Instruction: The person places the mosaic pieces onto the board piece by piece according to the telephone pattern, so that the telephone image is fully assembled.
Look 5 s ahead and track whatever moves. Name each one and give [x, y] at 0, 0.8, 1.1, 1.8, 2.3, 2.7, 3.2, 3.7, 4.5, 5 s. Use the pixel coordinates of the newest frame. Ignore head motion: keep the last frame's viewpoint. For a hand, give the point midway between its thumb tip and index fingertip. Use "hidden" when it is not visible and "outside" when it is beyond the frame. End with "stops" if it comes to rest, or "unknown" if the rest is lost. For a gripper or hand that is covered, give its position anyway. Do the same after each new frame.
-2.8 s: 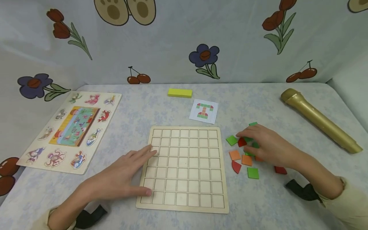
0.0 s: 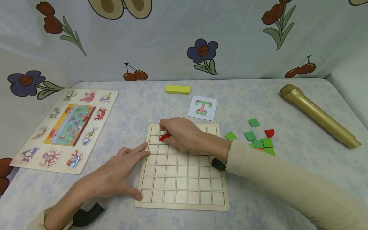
light green square tile: [231, 136] [231, 136] [231, 136] [231, 137] [231, 137] [231, 137] [231, 136] [202, 135] [173, 139] [165, 147]
right hand: [165, 137] [166, 140] [166, 140] [203, 132] [234, 141] [232, 140] [232, 137] [204, 135] [175, 136] [166, 146]

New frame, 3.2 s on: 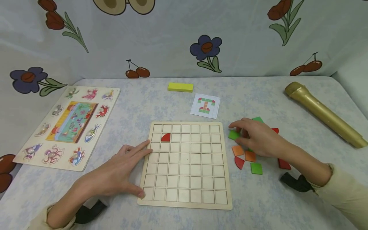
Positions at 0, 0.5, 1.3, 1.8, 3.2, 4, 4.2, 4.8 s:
light green square tile: [234, 135] [205, 133] [175, 137] [167, 145] [165, 147] stops
right hand: [236, 136] [207, 133] [177, 134] [168, 144] [168, 146] [203, 140] [220, 138] [253, 135]

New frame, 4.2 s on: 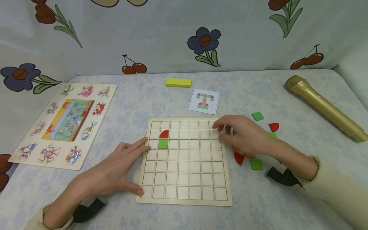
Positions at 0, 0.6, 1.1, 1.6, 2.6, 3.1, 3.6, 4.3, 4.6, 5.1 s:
dark green square tile: [253, 129] [253, 129] [253, 130] [253, 131] [220, 133] [184, 134] [175, 134] stops
right hand: [219, 134] [253, 130] [255, 133] [255, 135] [219, 136] [184, 137] [175, 132] [175, 134] stops

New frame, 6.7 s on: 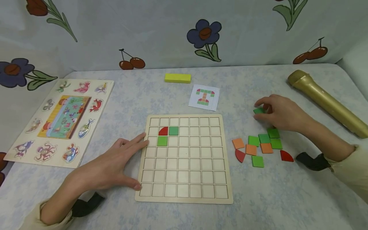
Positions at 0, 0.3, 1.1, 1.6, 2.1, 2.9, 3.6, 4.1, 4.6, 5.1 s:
dark green square tile: [259, 111] [257, 112] [255, 112] [224, 123] [189, 130] [183, 130] stops
right hand: [259, 113] [259, 113] [257, 114] [225, 124] [190, 130] [185, 131] [190, 130] [225, 137] [259, 137] [267, 140]

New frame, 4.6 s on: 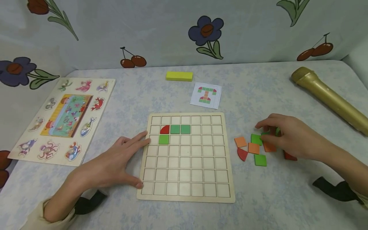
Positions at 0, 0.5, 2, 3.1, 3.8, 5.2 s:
dark green square tile: [266, 134] [267, 136] [243, 130] [195, 130] stops
right hand: [262, 135] [270, 138] [245, 134] [199, 131] [199, 130] [243, 136]

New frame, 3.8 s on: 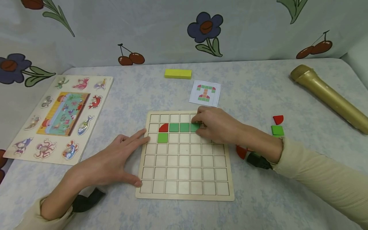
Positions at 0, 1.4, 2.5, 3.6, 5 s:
red quarter-circle tile: [241, 152] [241, 152] [241, 152] [240, 152] [205, 127]
right hand: [199, 129] [242, 134] [243, 156] [241, 156] [207, 131]

